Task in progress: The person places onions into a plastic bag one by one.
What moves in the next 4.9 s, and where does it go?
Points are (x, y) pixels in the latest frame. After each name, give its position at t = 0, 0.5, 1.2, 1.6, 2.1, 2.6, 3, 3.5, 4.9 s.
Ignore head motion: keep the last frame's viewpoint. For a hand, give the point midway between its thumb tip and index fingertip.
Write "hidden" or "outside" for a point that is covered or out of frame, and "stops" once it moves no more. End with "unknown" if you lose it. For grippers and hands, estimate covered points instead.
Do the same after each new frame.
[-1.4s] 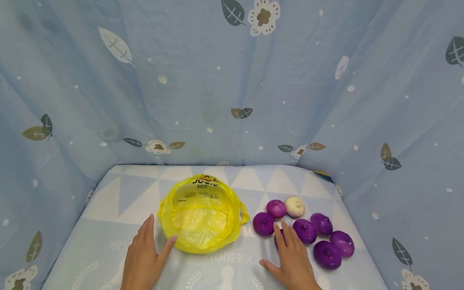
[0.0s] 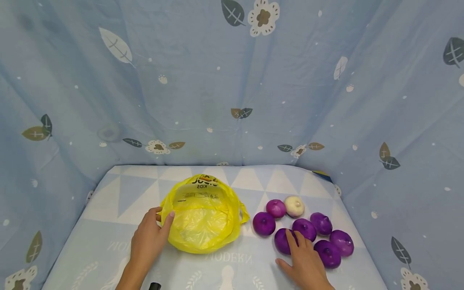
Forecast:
purple onion: (286, 241) (286, 241) (285, 240) (285, 240) (284, 240) (284, 233) (284, 229) (274, 221) (228, 206)
right hand: (280, 247) (282, 247) (284, 244) (285, 244) (284, 243) (284, 236) (283, 230) (273, 222) (227, 211)

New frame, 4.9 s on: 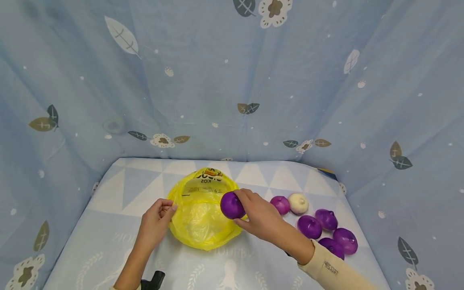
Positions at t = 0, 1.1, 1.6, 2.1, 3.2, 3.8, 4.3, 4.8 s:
purple onion: (233, 205) (208, 201) (202, 197) (196, 192) (193, 187) stops
right hand: (231, 209) (208, 203) (202, 198) (196, 192) (193, 188) (193, 189) (198, 191) (204, 195)

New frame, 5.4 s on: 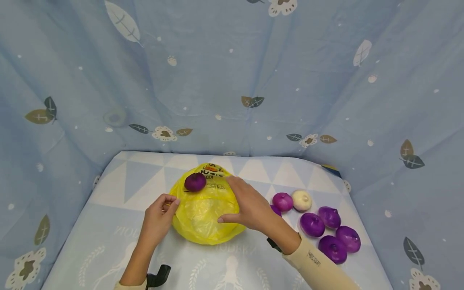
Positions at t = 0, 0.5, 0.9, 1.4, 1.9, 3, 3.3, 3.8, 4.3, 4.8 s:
purple onion: (276, 211) (276, 211) (276, 211) (276, 211) (272, 215) (272, 214) (271, 214) (271, 211) (266, 200) (253, 191)
right hand: (221, 198) (248, 201) (262, 210) (266, 215) (267, 216) (269, 217) (269, 217) (268, 214) (261, 205) (242, 197)

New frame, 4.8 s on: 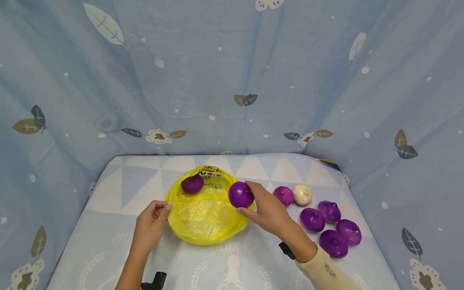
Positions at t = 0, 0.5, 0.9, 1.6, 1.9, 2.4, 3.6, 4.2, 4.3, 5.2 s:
purple onion: (241, 195) (221, 192) (217, 190) (213, 191) (213, 191) (210, 190) (209, 184) stops
right hand: (239, 197) (220, 194) (215, 191) (210, 191) (211, 191) (209, 190) (209, 184) (209, 183) (209, 183) (212, 187)

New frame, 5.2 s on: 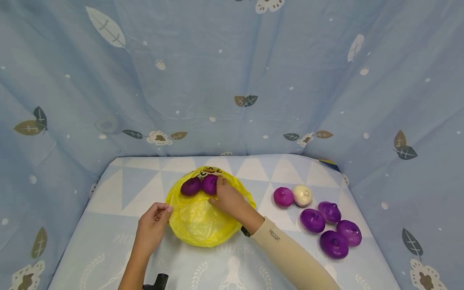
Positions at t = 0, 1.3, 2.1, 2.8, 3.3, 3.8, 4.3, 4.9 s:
purple onion: (334, 245) (334, 245) (334, 245) (328, 239) (326, 241) (323, 239) (316, 237) (307, 226)
right hand: (212, 188) (285, 200) (318, 221) (322, 234) (324, 240) (321, 240) (314, 237) (303, 223)

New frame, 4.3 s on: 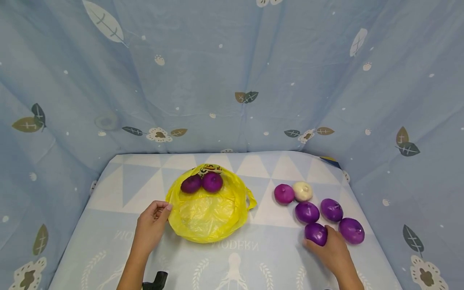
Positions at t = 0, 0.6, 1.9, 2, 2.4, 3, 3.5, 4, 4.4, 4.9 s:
purple onion: (316, 234) (308, 224) (281, 204) (279, 203) (266, 198) (239, 191) (219, 191) (203, 196) (196, 203) (189, 204)
right hand: (314, 234) (304, 220) (278, 204) (275, 203) (260, 199) (236, 194) (215, 193) (200, 198) (193, 205) (183, 206)

